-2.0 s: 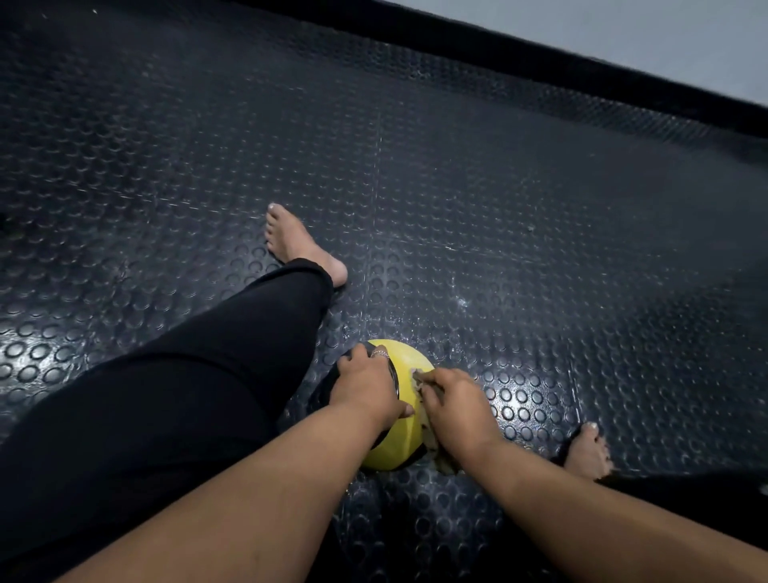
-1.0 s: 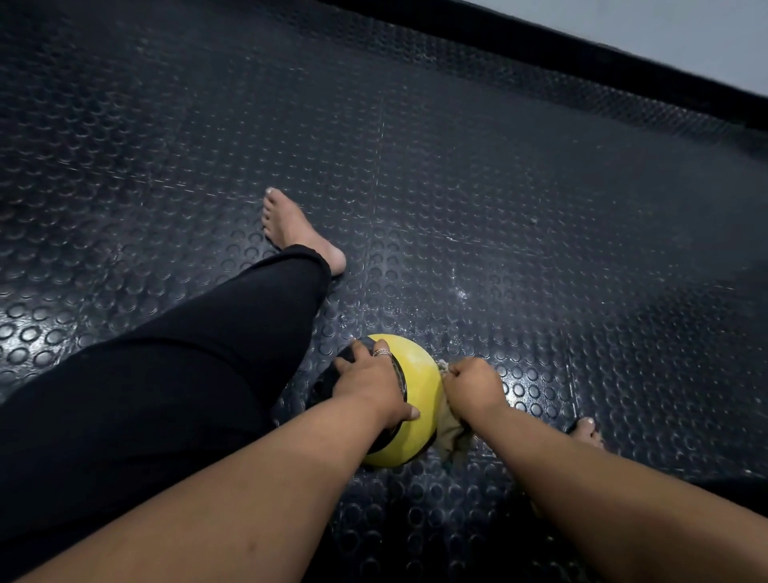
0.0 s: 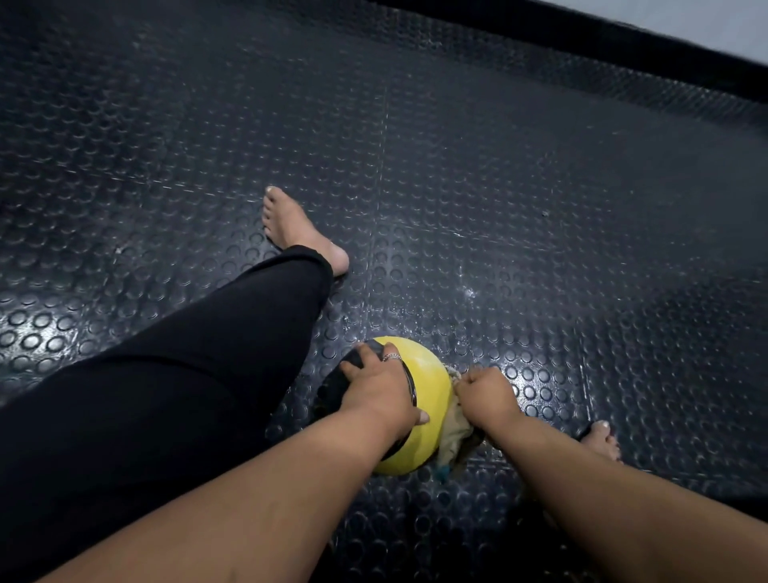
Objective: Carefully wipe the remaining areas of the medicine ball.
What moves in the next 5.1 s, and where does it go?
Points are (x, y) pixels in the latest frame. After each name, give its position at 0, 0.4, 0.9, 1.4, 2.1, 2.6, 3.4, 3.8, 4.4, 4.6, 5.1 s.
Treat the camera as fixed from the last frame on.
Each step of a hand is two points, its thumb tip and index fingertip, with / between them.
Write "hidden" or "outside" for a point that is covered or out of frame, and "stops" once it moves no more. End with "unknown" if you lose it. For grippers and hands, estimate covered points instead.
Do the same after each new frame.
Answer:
beige cleaning cloth: (455, 430) (445, 430) (437, 433) (450, 427) (409, 348) (442, 412) (426, 353) (469, 405) (448, 382) (407, 356) (474, 435)
left hand: (424, 414)/(383, 339) (423, 410)/(380, 334) (414, 410)/(372, 336) (415, 407)/(374, 333) (419, 410)/(386, 339) (419, 408)/(385, 332) (421, 407)/(385, 332) (424, 409)/(387, 333) (424, 410)/(389, 333) (422, 411)/(387, 325) (423, 379)/(372, 329)
right hand: (465, 385)/(459, 399) (457, 376)/(448, 385) (457, 386)/(447, 387) (460, 384)/(453, 390) (412, 341)/(408, 339) (425, 353)/(422, 355) (430, 344)/(419, 338) (456, 364)/(445, 361) (429, 335)/(420, 324) (406, 358)/(398, 351) (471, 402)/(469, 404)

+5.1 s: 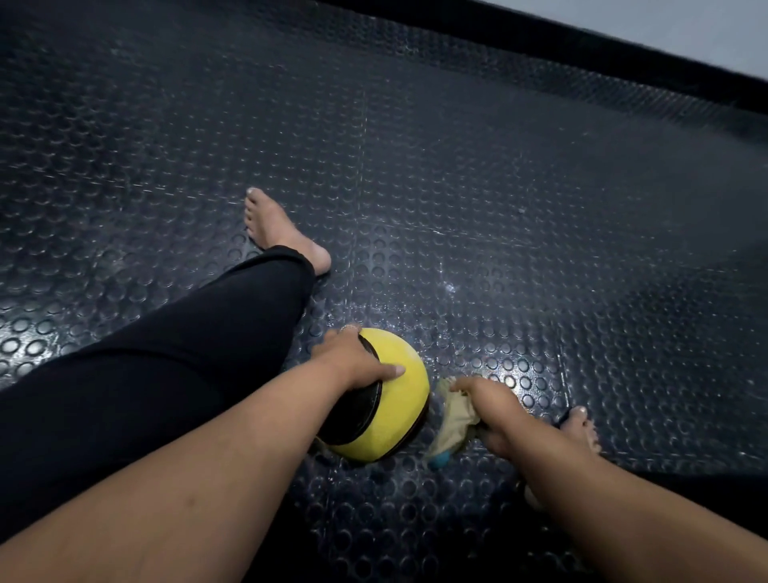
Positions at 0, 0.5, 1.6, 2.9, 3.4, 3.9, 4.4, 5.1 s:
yellow and black medicine ball: (365, 394) (376, 393) (371, 379) stops
beige cleaning cloth: (454, 421) (446, 422) (407, 409) (433, 395) (434, 393) (424, 411) (418, 416) (423, 403)
left hand: (402, 368)/(353, 323) (404, 370)/(339, 347) (388, 402)/(374, 315) (390, 409)/(381, 320) (386, 402)/(378, 317) (393, 405)/(380, 318) (403, 396)/(385, 315) (398, 394)/(383, 315)
right hand: (451, 390)/(448, 391) (442, 390)/(439, 392) (421, 354)/(415, 345) (428, 346)/(415, 341) (437, 346)/(424, 350) (432, 363)/(426, 363) (426, 364)/(424, 361) (417, 337)/(410, 335)

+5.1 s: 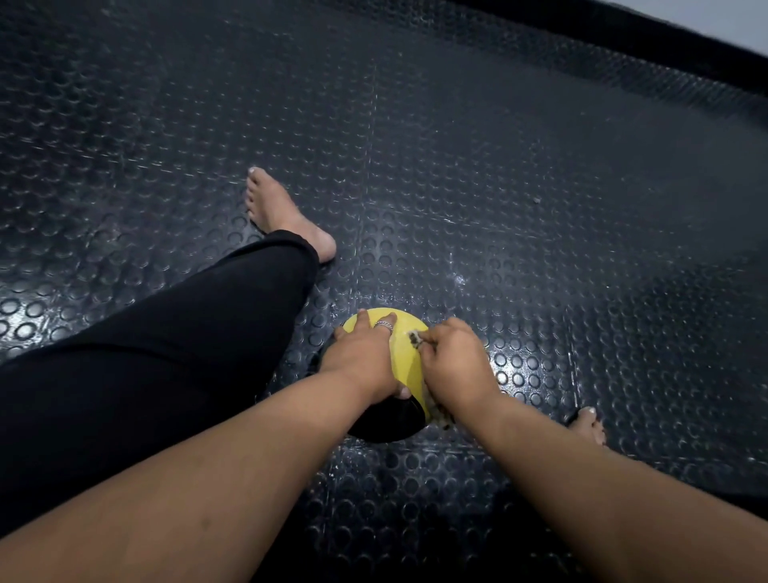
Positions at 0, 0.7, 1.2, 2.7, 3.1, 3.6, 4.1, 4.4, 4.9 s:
beige cleaning cloth: (432, 404) (423, 385) (415, 334) (441, 374) (428, 368) (427, 328) (426, 333) (444, 363) (449, 376)
right hand: (428, 334)/(420, 331) (421, 339)/(418, 338) (424, 328)/(417, 329) (443, 340)/(449, 326) (434, 335)/(444, 321) (440, 328)/(425, 313) (439, 334)/(425, 317) (451, 319)/(435, 309) (439, 341)/(435, 332)

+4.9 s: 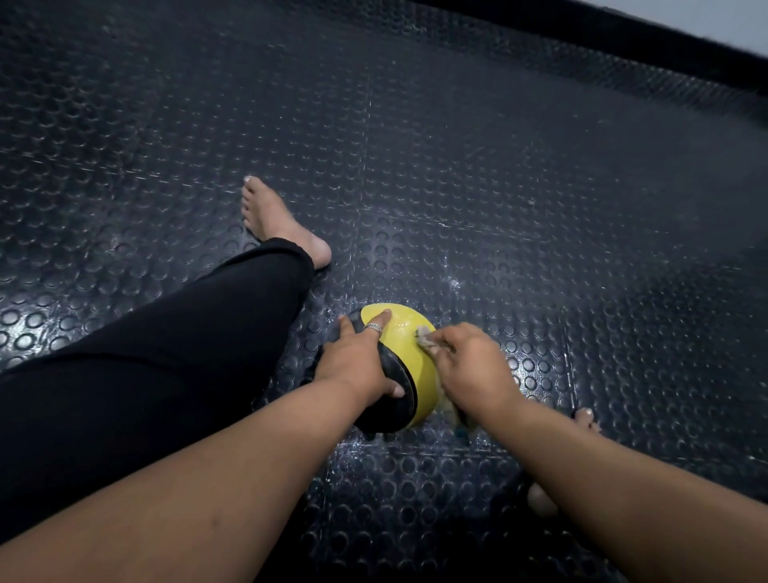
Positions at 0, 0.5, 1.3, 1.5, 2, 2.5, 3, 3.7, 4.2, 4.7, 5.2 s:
beige cleaning cloth: (442, 379) (422, 357) (423, 357) (428, 335) (419, 363) (457, 360) (411, 338) (410, 370) (416, 376) (429, 384) (424, 376)
left hand: (400, 393)/(385, 307) (395, 399)/(395, 312) (395, 400)/(394, 313) (401, 401)/(403, 315) (402, 396)/(399, 313) (400, 392)/(397, 309) (397, 390)/(394, 307) (396, 393)/(394, 309) (401, 392)/(400, 311) (400, 393)/(396, 305) (403, 389)/(394, 300)
right hand: (431, 344)/(428, 335) (425, 326)/(410, 316) (419, 321)/(408, 315) (431, 320)/(420, 315) (419, 324)/(405, 323) (441, 327)/(440, 322) (414, 339)/(402, 334) (408, 336)/(395, 335) (412, 335)/(398, 332) (424, 368)/(416, 357) (428, 408)/(413, 377)

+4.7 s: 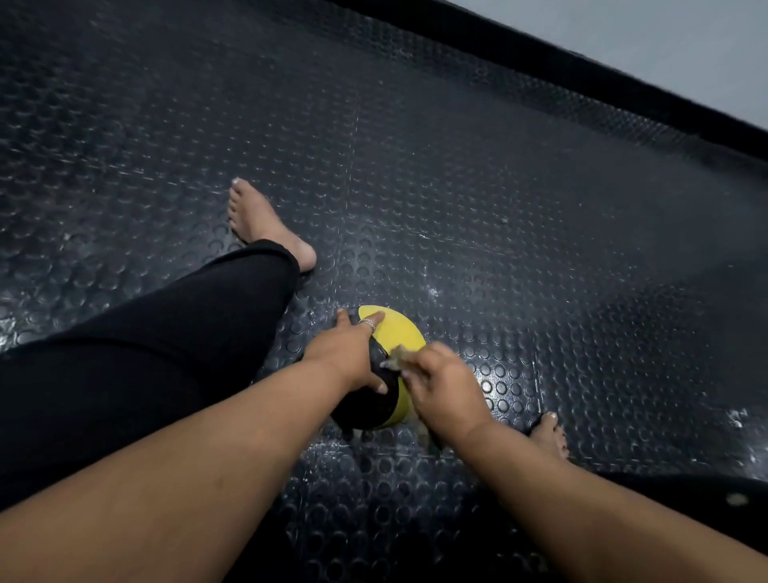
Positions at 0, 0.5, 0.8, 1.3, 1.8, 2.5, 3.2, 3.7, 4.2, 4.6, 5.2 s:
yellow and black medicine ball: (367, 368) (372, 367) (372, 366) (358, 374) (360, 373) (382, 372) (375, 363) (386, 354) (389, 349) stops
beige cleaning cloth: (409, 382) (405, 375) (415, 385) (431, 411) (421, 417) (450, 382) (406, 365) (412, 334) (425, 332) (420, 317) (440, 351)
left hand: (381, 392)/(380, 308) (384, 388)/(377, 304) (380, 383)/(368, 300) (386, 367)/(326, 340) (339, 303)/(283, 265) (398, 386)/(386, 306) (392, 406)/(369, 302) (418, 378)/(382, 295) (420, 369)/(381, 290) (417, 362)/(375, 286) (410, 356)/(371, 284)
right hand: (405, 367)/(397, 357) (407, 406)/(394, 376) (420, 399)/(410, 384) (433, 378)/(428, 374) (420, 395)/(413, 387) (447, 371)/(449, 331) (406, 350)/(404, 329) (426, 340)/(416, 332) (439, 337)/(426, 329) (431, 315)/(419, 305) (441, 336)/(434, 316)

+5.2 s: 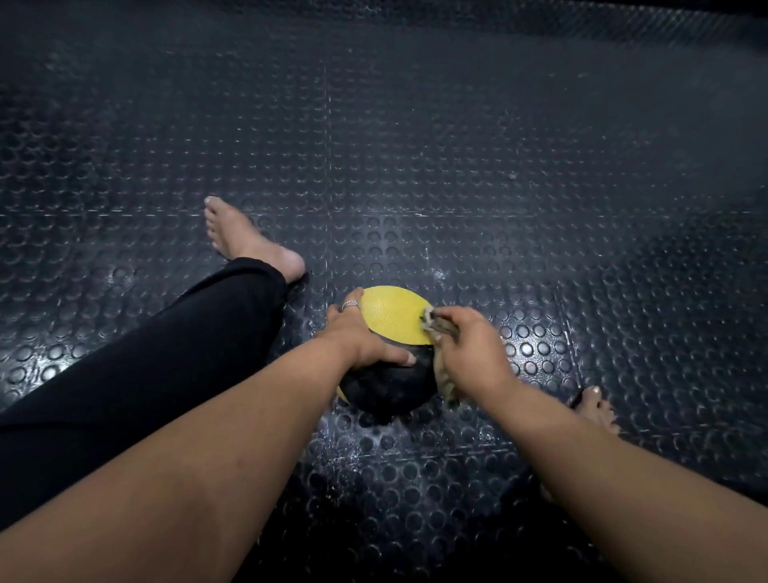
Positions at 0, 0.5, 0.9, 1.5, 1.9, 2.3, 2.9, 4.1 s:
yellow and black medicine ball: (386, 350) (390, 348) (382, 348) (381, 375) (374, 386) (381, 385) (375, 376) (372, 372)
beige cleaning cloth: (442, 350) (417, 318) (392, 333) (444, 372) (432, 393) (379, 386) (396, 340) (388, 343)
left hand: (409, 360)/(359, 286) (420, 350)/(354, 289) (407, 352)/(349, 288) (370, 411)/(368, 304) (383, 392)/(358, 324) (396, 407)/(352, 324) (398, 386)/(357, 322) (382, 380)/(352, 323)
right hand: (441, 333)/(430, 312) (429, 317)/(415, 312) (414, 332)/(391, 327) (439, 342)/(434, 330) (426, 365)/(418, 337) (385, 391)/(370, 369) (412, 340)/(390, 328) (407, 339)/(381, 331)

